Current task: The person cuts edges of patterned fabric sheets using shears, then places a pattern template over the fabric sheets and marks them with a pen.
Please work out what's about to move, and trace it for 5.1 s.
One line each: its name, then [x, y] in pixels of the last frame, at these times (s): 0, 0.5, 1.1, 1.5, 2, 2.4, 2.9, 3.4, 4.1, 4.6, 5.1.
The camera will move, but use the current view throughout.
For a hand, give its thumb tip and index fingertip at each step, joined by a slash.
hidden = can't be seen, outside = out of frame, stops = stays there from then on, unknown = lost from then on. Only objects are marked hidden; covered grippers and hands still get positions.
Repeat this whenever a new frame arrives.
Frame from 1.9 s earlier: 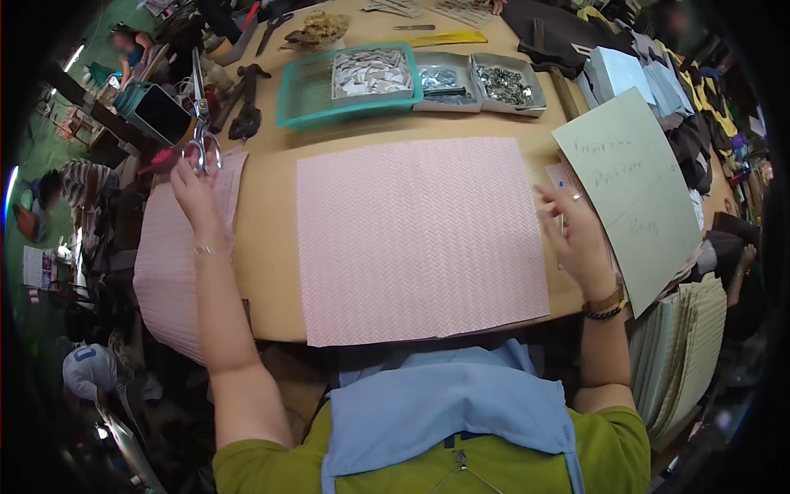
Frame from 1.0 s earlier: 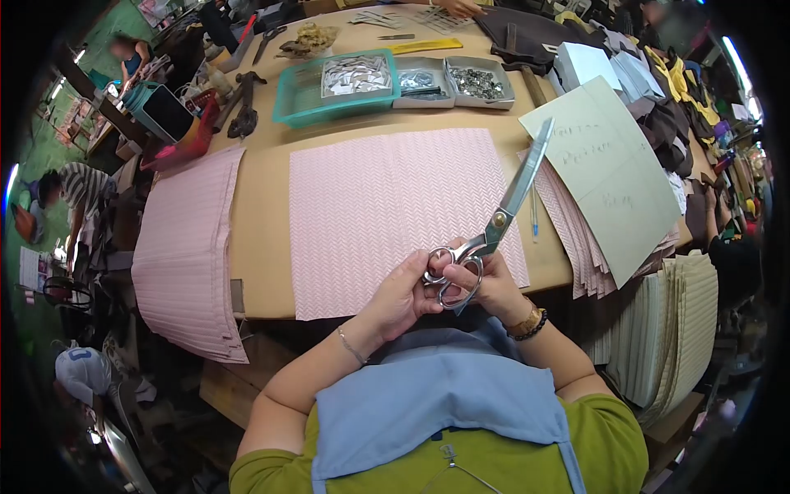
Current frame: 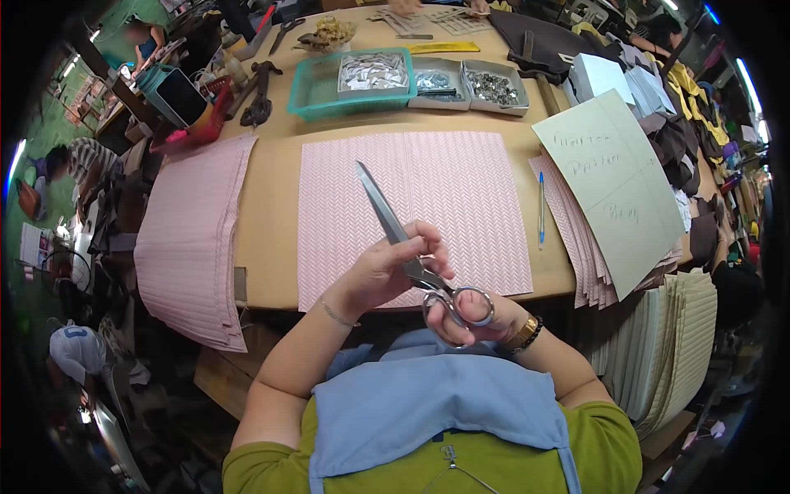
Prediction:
large silver shears: [413, 264] [528, 199] [515, 256] [515, 288] [499, 305] [491, 298] [492, 301] [492, 302] [493, 301] [489, 300] [486, 298]
pink patterned fabric sheet: [413, 212] [409, 210] [330, 226] [333, 224] [343, 227] [343, 226] [343, 225] [344, 224] [344, 224] [351, 229] [359, 235]
left hand: [414, 235]/[440, 236] [394, 303]/[413, 277] [345, 297]/[355, 257] [414, 303]/[435, 270] [429, 289]/[449, 264] unknown
right hand: [471, 303]/[433, 320] [515, 240]/[507, 247] [516, 289]/[513, 300] [522, 328]/[523, 335] [514, 343]/[514, 350] [503, 335]/[509, 342] [504, 340]/[512, 345] [501, 340]/[514, 348] [500, 340]/[513, 350] [496, 338]/[506, 348] [491, 333]/[502, 347]

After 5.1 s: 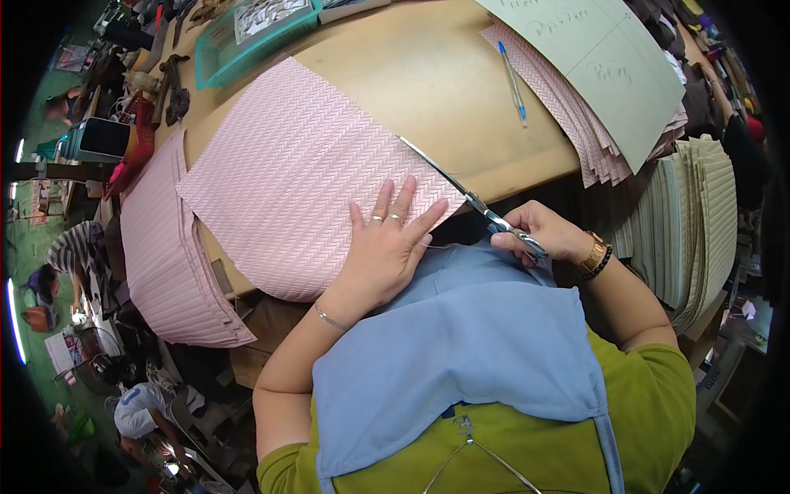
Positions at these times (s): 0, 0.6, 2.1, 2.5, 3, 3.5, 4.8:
large silver shears: [474, 201] [479, 208] [461, 191] [468, 191] [474, 205] [472, 201] [454, 183]
pink patterned fabric sheet: [311, 177] [320, 177] [339, 198] [351, 203] hidden hidden [342, 206]
left hand: [423, 237]/[443, 205] [433, 250]/[452, 217] [426, 298]/[458, 256] [436, 321]/[468, 274] unknown
right hand: [492, 242]/[510, 254] [485, 241]/[505, 255] [476, 229]/[493, 246] [481, 233]/[492, 247] [487, 249]/[505, 258] [483, 247]/[505, 258] [465, 226]/[483, 241]

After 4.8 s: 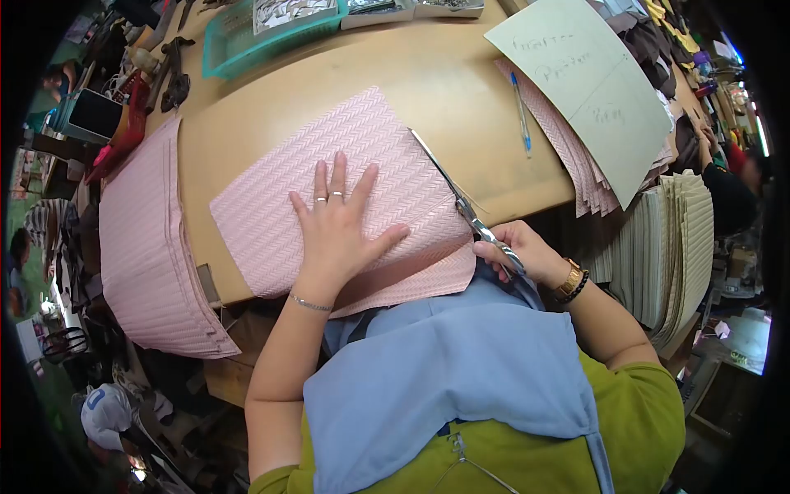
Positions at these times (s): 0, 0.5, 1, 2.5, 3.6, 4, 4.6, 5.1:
large silver shears: [464, 206] [460, 202] [462, 207] [448, 191] [441, 108] [283, 129] [165, 79] [174, 72]
pink patterned fabric sheet: [349, 220] [348, 228] [349, 232] hidden [317, 175] stops
thin fabric strip: hidden [462, 191] [462, 191] [462, 191] [462, 191] [462, 191] [412, 118] [334, 48]
left hand: [400, 228]/[371, 168] [382, 219]/[353, 166] [385, 228]/[358, 173] unknown
right hand: [473, 248]/[488, 264] [470, 244]/[485, 260] [469, 246]/[484, 262] [455, 233]/[473, 250] [444, 172]/[463, 174] [391, 169]/[384, 150] [440, 130]/[440, 124] [347, 47]/[347, 40]

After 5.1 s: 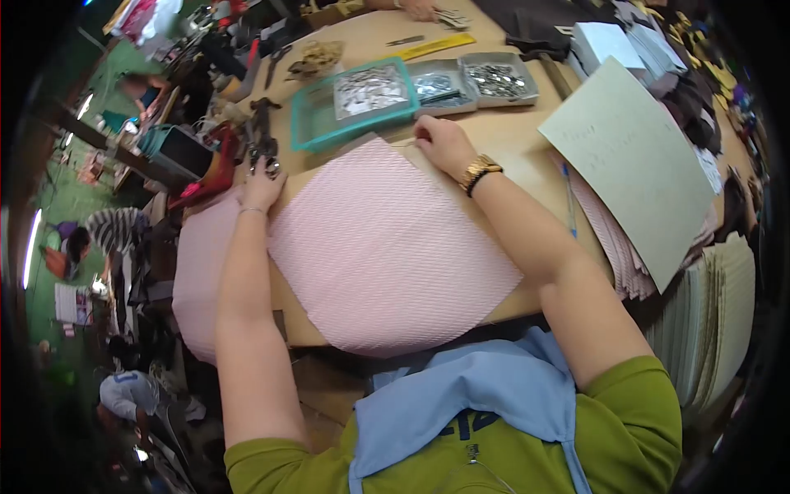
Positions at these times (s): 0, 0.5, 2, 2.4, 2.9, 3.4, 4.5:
pink patterned fabric sheet: [388, 249] [388, 249] [431, 236] [439, 327] stops
pale green pattern template: [633, 167] [633, 167] [626, 162] [664, 126] [443, 233] [436, 239] [431, 232]
blue ballpoint pen: [570, 201] [570, 201] [693, 259] [763, 249] [578, 227] [536, 190] [527, 184]
thin fabric strip: [407, 142] [594, 362] hidden hidden hidden hidden hidden
left hand: [284, 174]/[261, 156] [320, 195]/[296, 151] [431, 286]/[391, 228] [426, 274]/[390, 228] [322, 214]/[339, 212] [345, 226]/[315, 197] [342, 218]/[315, 193]
right hand: [419, 140]/[418, 133] [613, 267]/[609, 269] [679, 235]/[688, 242] [752, 196]/[757, 207] [547, 224]/[560, 214] [508, 196]/[520, 155] [502, 189]/[513, 156]

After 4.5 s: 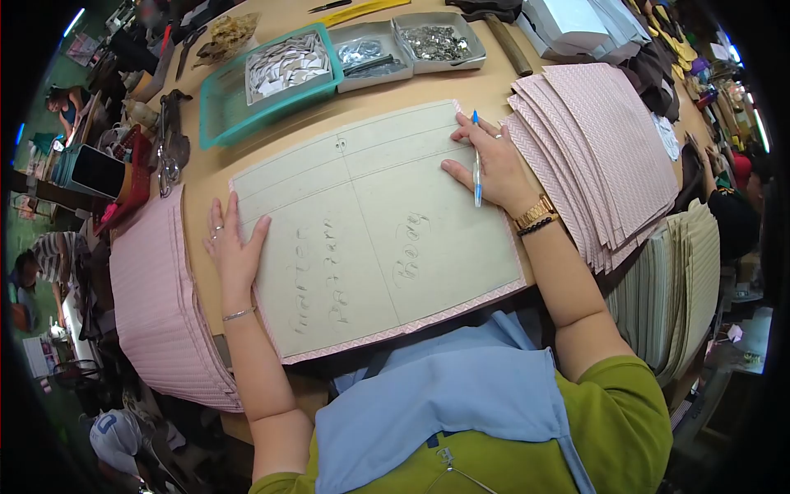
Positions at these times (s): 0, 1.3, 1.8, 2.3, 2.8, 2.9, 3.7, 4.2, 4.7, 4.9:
blue ballpoint pen: [476, 159] [476, 158] [476, 157] [491, 130] [247, 140] [237, 144] [234, 157] [507, 82] [492, 87] [493, 87]
left hand: [265, 220]/[233, 195] [269, 224]/[231, 198] [267, 216]/[236, 188] [331, 226]/[287, 187] [330, 230]/[282, 191] [331, 231]/[284, 192] [329, 230]/[280, 191] [387, 196]/[356, 149] [465, 162]/[453, 121] [465, 161]/[453, 121]
right hand: [447, 167]/[459, 129] [447, 165]/[454, 119] [447, 163]/[454, 121] [447, 113]/[435, 102] [230, 171]/[237, 165] [224, 173]/[231, 166] [227, 181]/[233, 173] [482, 82]/[477, 83] [467, 92]/[467, 94] [468, 95]/[467, 98]

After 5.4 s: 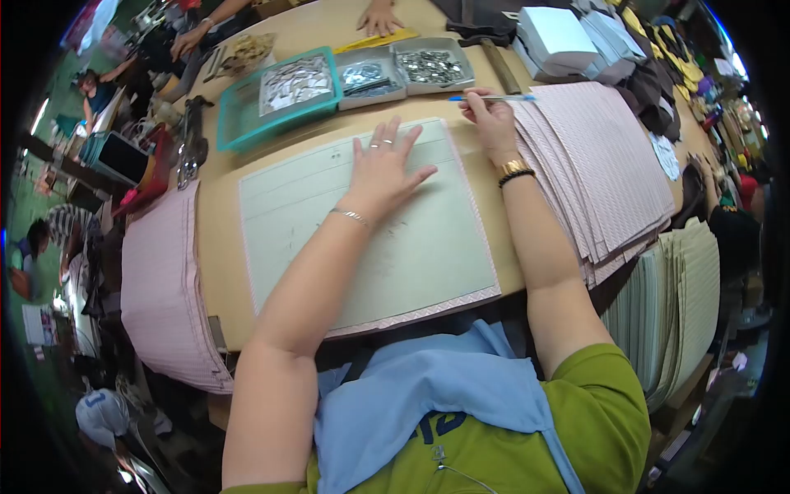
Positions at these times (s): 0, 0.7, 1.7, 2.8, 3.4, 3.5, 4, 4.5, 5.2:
pale green pattern template: [365, 228] [365, 228] [365, 228] [365, 228] [365, 228] [365, 228] [365, 228] [365, 228] [349, 235]
blue ballpoint pen: [491, 99] [347, 119] [347, 121] [297, 336] [305, 338] [327, 323] [505, 282] [499, 290] [480, 268]
left hand: [431, 170]/[415, 129] [315, 235]/[286, 188] [316, 234]/[284, 186] [318, 234]/[288, 186] [319, 231]/[288, 188] [318, 229]/[288, 189] [314, 228]/[288, 181] [315, 229]/[287, 180] [255, 255]/[240, 236]
right hand: [468, 94]/[465, 93] [331, 145]/[338, 145] [333, 143]/[343, 145] [289, 346]/[278, 342] [297, 343]/[287, 344] [318, 338]/[312, 334] [479, 292]/[477, 293] [475, 297]/[477, 296] [466, 269]/[471, 250]

